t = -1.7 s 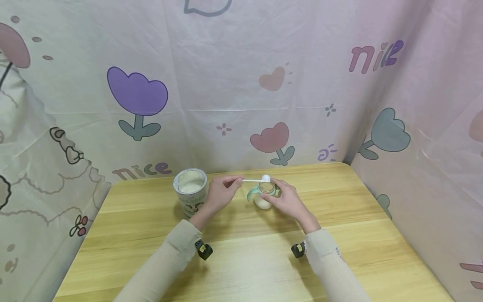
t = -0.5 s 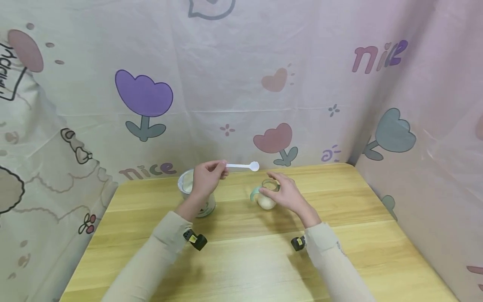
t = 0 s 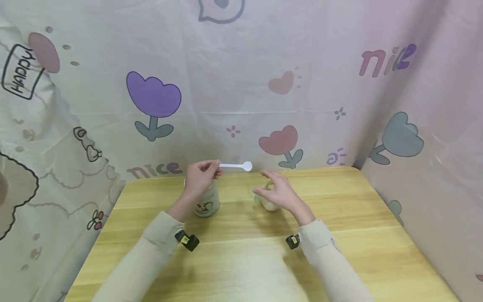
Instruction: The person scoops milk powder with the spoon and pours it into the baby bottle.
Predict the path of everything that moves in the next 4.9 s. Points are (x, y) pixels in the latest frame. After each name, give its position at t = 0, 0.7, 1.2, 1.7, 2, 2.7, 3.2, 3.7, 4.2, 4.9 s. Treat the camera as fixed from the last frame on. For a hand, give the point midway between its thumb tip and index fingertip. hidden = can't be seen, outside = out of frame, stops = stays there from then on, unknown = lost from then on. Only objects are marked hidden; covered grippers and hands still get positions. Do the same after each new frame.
white plastic measuring spoon: (235, 166) (210, 166) (196, 170) (189, 175) (187, 178) (191, 180) (193, 183) (192, 187) stops
left hand: (214, 162) (186, 164) (171, 170) (164, 175) (162, 178) (176, 180) (183, 181) stops
right hand: (252, 181) (230, 178) (215, 180) (204, 185) (200, 186) stops

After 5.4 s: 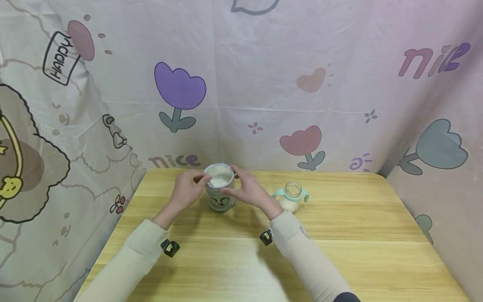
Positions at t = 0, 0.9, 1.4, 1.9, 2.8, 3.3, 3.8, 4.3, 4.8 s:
white plastic measuring spoon: (211, 182) (211, 180) (210, 175) (211, 170) (214, 173) (217, 176) (216, 181) stops
left hand: (204, 178) (191, 172) (187, 169) (189, 166) (197, 171) (207, 178) (210, 181) (207, 179) (205, 177)
right hand: (217, 180) (219, 180) (220, 180) (230, 176) (219, 179) stops

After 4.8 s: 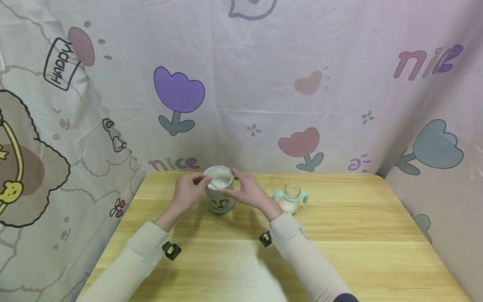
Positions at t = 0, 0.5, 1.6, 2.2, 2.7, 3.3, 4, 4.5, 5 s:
left hand: (205, 179) (195, 174) (189, 173) (192, 171) (193, 171) (194, 172) (196, 174) (192, 171) (186, 172)

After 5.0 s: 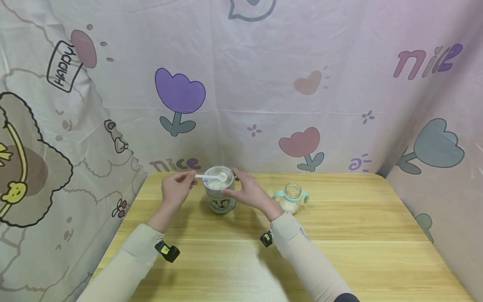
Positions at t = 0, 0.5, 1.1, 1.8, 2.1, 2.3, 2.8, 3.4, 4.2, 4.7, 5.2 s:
white plastic measuring spoon: (211, 177) (215, 172) (233, 167) (253, 167) (261, 169) (267, 171) (277, 176) (282, 181) stops
left hand: (187, 172) (191, 168) (211, 162) (232, 161) (240, 162) (246, 164) (258, 169) (263, 174) (266, 177) stops
right hand: (219, 181) (227, 180) (248, 175) (270, 177) (276, 178) (280, 180) (287, 187) (287, 193) stops

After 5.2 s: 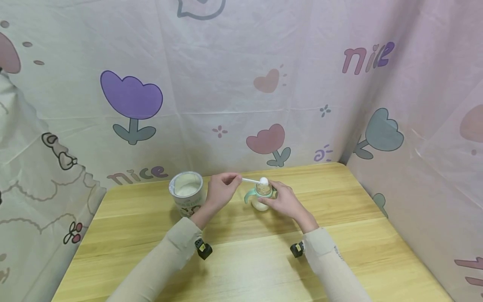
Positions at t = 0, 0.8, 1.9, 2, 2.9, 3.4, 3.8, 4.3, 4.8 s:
white plastic measuring spoon: (254, 180) (254, 181) (255, 183) (255, 183) (244, 176) (219, 169) (206, 168) (189, 170) (182, 176)
left hand: (236, 178) (237, 179) (237, 185) (237, 185) (222, 172) (196, 167) (181, 167) (162, 169) (155, 172)

